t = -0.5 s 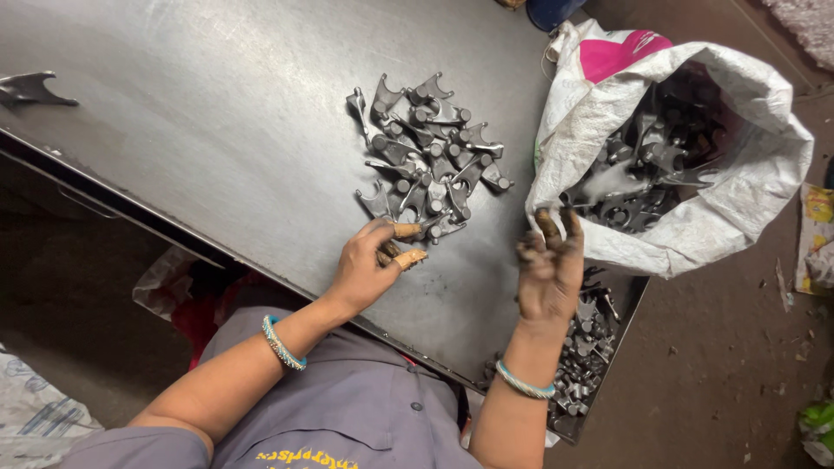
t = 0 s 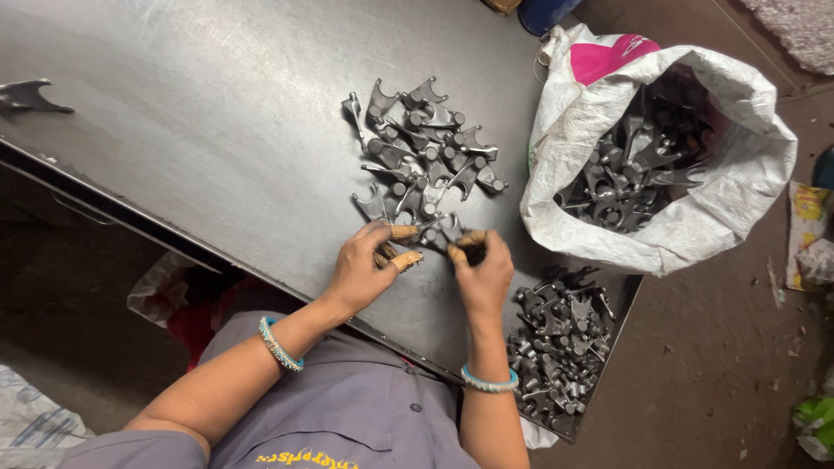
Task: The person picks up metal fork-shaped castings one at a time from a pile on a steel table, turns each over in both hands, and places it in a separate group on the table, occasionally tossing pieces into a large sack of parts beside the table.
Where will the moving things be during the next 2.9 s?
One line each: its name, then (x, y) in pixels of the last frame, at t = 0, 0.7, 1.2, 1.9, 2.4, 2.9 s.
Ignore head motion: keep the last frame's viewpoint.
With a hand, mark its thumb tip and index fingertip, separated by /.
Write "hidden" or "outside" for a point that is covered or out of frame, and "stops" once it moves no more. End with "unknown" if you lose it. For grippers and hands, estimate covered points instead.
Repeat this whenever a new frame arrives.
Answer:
metal fork-shaped casting: (452, 233) (543, 226) hidden hidden hidden hidden
metal fork-shaped casting: (431, 237) (431, 237) (456, 246) (455, 276) (433, 271) (648, 178)
metal fork-shaped casting: (371, 206) (371, 206) (381, 219) (397, 230) (400, 235) (403, 239)
left hand: (414, 258)/(411, 230) (386, 235)/(370, 182) (395, 244)/(379, 199) (434, 267)/(437, 258) (415, 250)/(418, 246) (388, 227)/(388, 220)
right hand: (453, 248)/(470, 242) (528, 253)/(532, 224) (443, 259)/(467, 232) (474, 279)/(483, 250) (446, 282)/(445, 279) (495, 250)/(514, 218)

